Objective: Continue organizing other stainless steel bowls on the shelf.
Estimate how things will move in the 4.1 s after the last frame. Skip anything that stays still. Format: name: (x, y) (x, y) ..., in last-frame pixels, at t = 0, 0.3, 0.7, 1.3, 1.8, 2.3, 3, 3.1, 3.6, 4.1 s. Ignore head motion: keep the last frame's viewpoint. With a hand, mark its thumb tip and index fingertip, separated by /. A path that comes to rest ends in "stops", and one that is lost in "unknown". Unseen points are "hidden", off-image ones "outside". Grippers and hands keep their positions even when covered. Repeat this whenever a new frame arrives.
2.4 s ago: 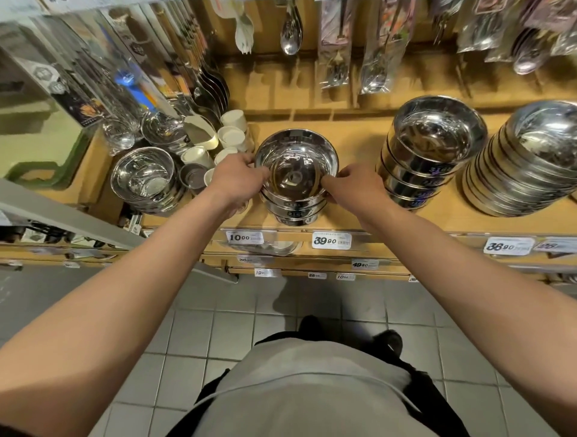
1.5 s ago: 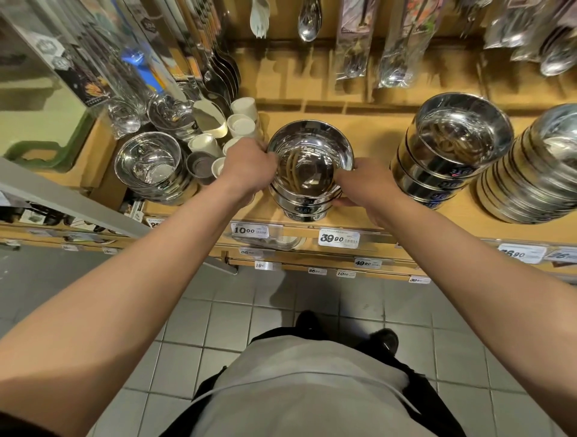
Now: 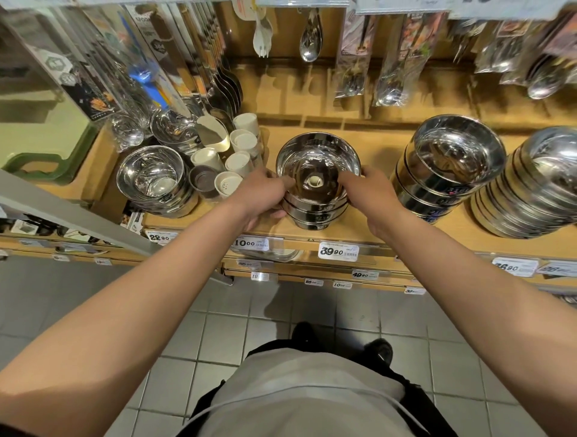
left hand: (292, 181)/(285, 179) (290, 180)/(287, 183) (287, 176)/(287, 183) (285, 176)/(283, 182) (284, 174)/(285, 180) (271, 174)/(271, 177) outside outside outside outside
right hand: (341, 172)/(336, 175) (342, 175)/(337, 176) (342, 177)/(337, 176) (345, 180)/(341, 189) (345, 180)/(345, 190) (400, 215)/(395, 202) outside outside outside outside

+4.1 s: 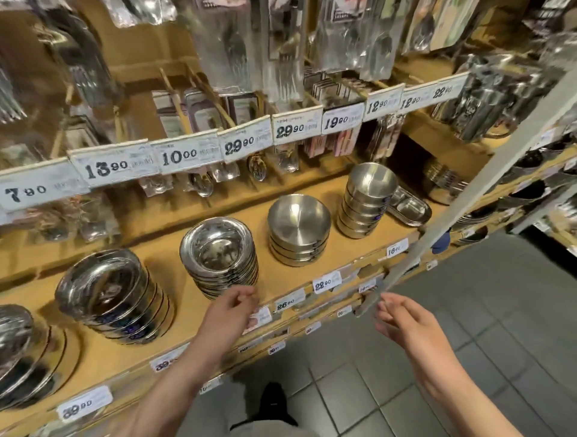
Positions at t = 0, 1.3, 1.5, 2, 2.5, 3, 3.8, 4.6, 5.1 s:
tall stack of thick-rimmed steel bowls: (220, 256) (220, 256) (220, 256) (220, 256) (220, 256) (223, 257) (226, 242) (228, 224) (228, 213)
left hand: (254, 293)/(259, 287) (283, 279)/(284, 275) (265, 297)/(264, 293) (227, 310)/(227, 304) (203, 285)/(193, 276) (177, 261)/(198, 253) (186, 235)/(201, 232) (191, 218)/(209, 217) (201, 272)/(213, 272)
right hand: (386, 301)/(374, 303) (365, 234)/(358, 233) (352, 243)/(346, 241) (332, 258)/(324, 256) (322, 264)/(314, 262) (257, 241)/(249, 244) (251, 222)/(236, 234) (250, 209)/(229, 214) (249, 256)/(241, 271)

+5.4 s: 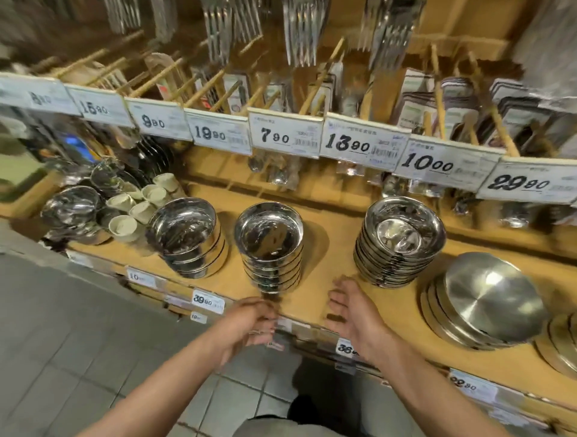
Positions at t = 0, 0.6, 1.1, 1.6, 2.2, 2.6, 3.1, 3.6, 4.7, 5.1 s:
stack of medium polished steel bowls: (270, 246) (273, 245) (321, 269) (372, 289) (393, 291) (398, 292) (393, 287) stops
stack of wide brushed steel bowls: (482, 302) (482, 302) (482, 302) (482, 302) (482, 302) (482, 302) (482, 302) (482, 302) (513, 337) (557, 387)
left hand: (272, 315)/(278, 313) (241, 235)/(263, 246) (287, 259)/(303, 265) (334, 270)/(350, 275) (358, 276)/(372, 284) (362, 280)/(376, 285) (389, 348)/(406, 362) (454, 322)/(436, 301) (460, 315)/(485, 313) (493, 358)/(539, 363)
right hand: (339, 278)/(330, 279) (306, 243)/(300, 238) (355, 266)/(340, 260) (411, 289)/(383, 283) (434, 289)/(404, 285) (437, 295)/(418, 287) (512, 364)/(480, 354) (541, 345)/(534, 328) (557, 340)/(554, 324) outside

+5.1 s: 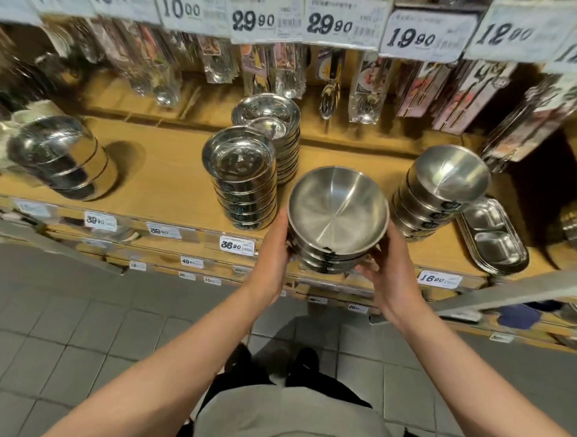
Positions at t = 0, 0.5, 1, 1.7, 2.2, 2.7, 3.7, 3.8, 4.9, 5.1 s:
stack of large polished steel bowls: (61, 157) (61, 157) (61, 157) (61, 157) (61, 157) (61, 157) (68, 126) (67, 126) (55, 122) (56, 120)
stack of wide brushed steel bowls: (336, 218) (187, 248) (73, 239) (146, 162) (159, 153) (158, 148) stops
left hand: (291, 204)/(316, 197) (104, 234)/(145, 227) (2, 230)/(26, 223) (106, 158)/(124, 150) (123, 152)/(144, 148) (97, 196)/(110, 188) (35, 139)/(52, 133) (40, 143)/(52, 135) (85, 161)/(67, 157) (82, 157)/(67, 156)
right hand: (379, 217)/(364, 204) (250, 239)/(235, 226) (127, 219)/(116, 221) (177, 160)/(171, 150) (185, 151)/(181, 149) (155, 195)/(151, 189) (85, 131)/(86, 127) (84, 130)/(88, 126) (186, 170)/(198, 161) (183, 169)/(197, 161)

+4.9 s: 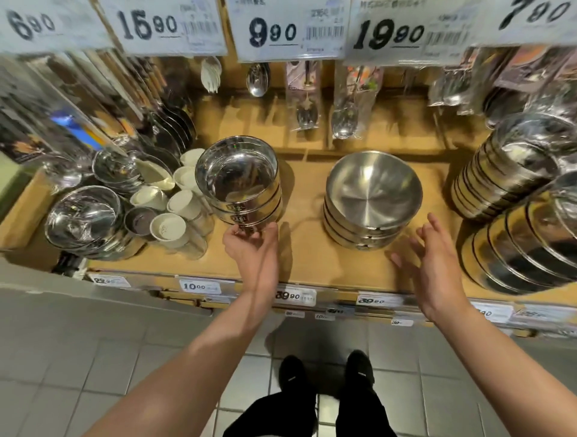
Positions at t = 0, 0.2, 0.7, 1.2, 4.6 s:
tall stack of thick-rimmed steel bowls: (509, 167) (509, 167) (509, 167) (509, 167) outside
stack of wide brushed steel bowls: (371, 198) (371, 198) (362, 193) (340, 186) (331, 190)
left hand: (276, 225)/(246, 221) (272, 220)/(239, 218) (325, 211)/(316, 187) (305, 205)/(299, 184) outside/(561, 155)
right hand: (426, 225)/(428, 209) (417, 223)/(417, 208) (396, 210)/(389, 197) (377, 206)/(376, 193) outside

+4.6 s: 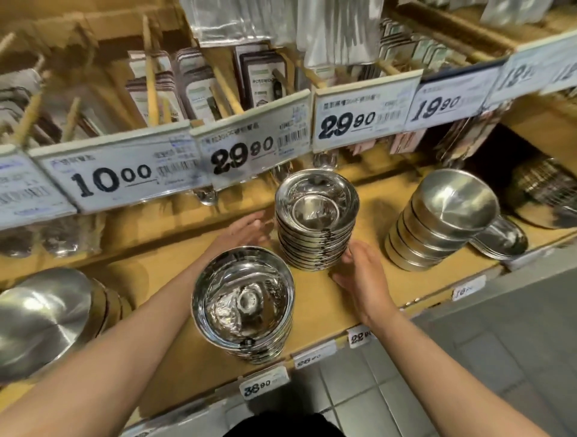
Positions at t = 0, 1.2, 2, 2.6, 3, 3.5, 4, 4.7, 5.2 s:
stack of medium polished steel bowls: (246, 304) (203, 274) (199, 254) (193, 256) stops
tall stack of thick-rimmed steel bowls: (316, 218) (317, 219) (317, 219) (317, 219) (317, 219) (320, 220) (342, 201) (368, 189) (368, 189)
stack of small brushed steel bowls: (441, 218) (441, 218) (441, 218) (441, 218) (441, 218) (441, 218) (441, 218) (441, 218) (477, 210)
left hand: (266, 223)/(267, 213) (165, 301)/(179, 284) (163, 280)/(176, 262) (244, 322)/(252, 318) (306, 278)/(311, 274) (315, 260)/(281, 229) (334, 239)/(313, 208) (354, 253)/(351, 234) (410, 227)/(405, 221)
right hand: (349, 240)/(339, 241) (235, 268)/(220, 274) (236, 250)/(218, 255) (357, 281)/(343, 279) (419, 269)/(406, 264) (344, 258)/(355, 231) (353, 246)/(369, 220) (408, 281)/(411, 261) (471, 218)/(452, 210)

